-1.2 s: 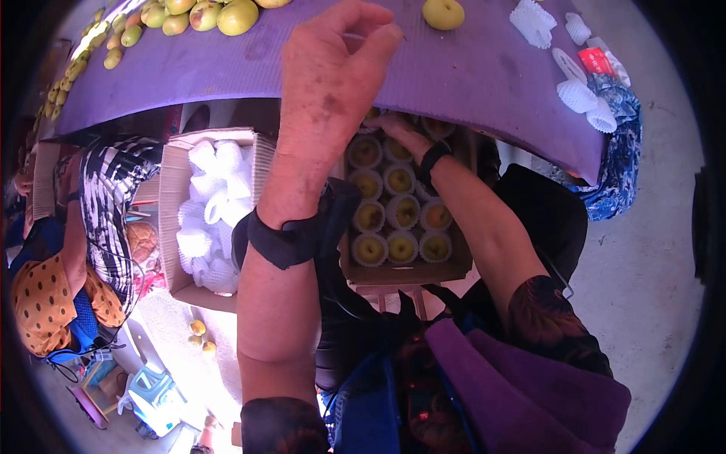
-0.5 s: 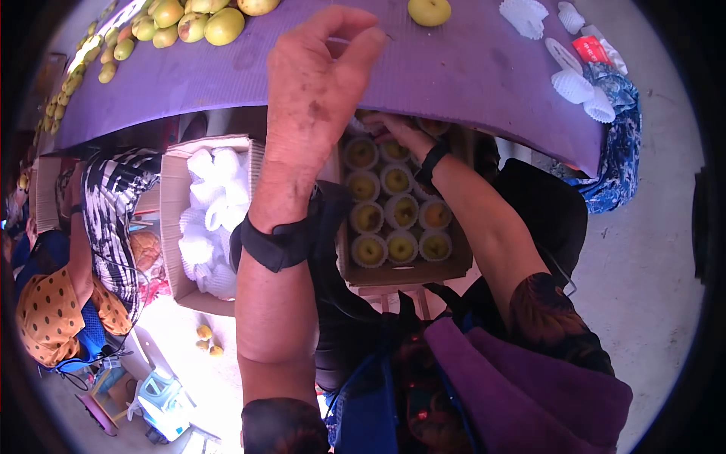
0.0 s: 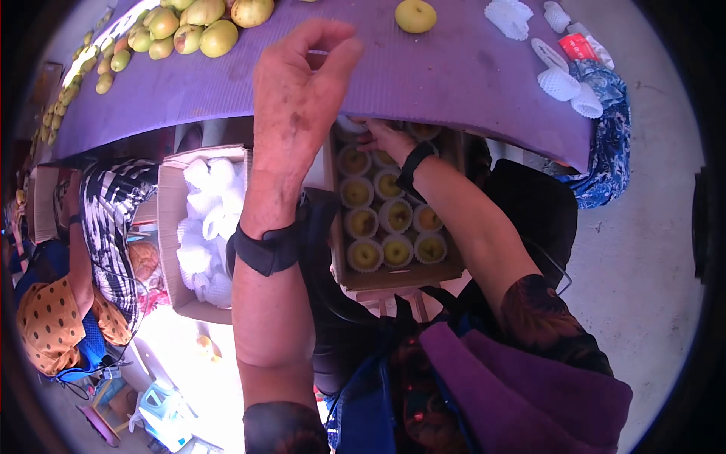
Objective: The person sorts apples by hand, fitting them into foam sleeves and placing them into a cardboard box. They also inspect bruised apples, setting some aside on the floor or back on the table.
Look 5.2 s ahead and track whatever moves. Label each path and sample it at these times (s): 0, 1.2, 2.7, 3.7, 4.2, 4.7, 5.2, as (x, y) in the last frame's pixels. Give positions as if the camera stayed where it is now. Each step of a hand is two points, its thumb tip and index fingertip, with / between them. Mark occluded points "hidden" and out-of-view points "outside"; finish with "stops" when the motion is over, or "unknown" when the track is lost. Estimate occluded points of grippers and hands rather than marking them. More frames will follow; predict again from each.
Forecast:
apple in white foam sleeve: (353, 121) hidden hidden (350, 127) (362, 135) (374, 144) (378, 132)
left hand: (356, 48)/(349, 34) (373, 63)/(363, 50) (380, 84)/(370, 65) (374, 84)/(365, 67) (375, 86)/(365, 68) (378, 92)/(366, 72) (373, 89)/(359, 71)
right hand: (358, 114)/(352, 116) (339, 110)/(351, 101) (348, 125)/(354, 109) (351, 113)/(361, 100) unknown

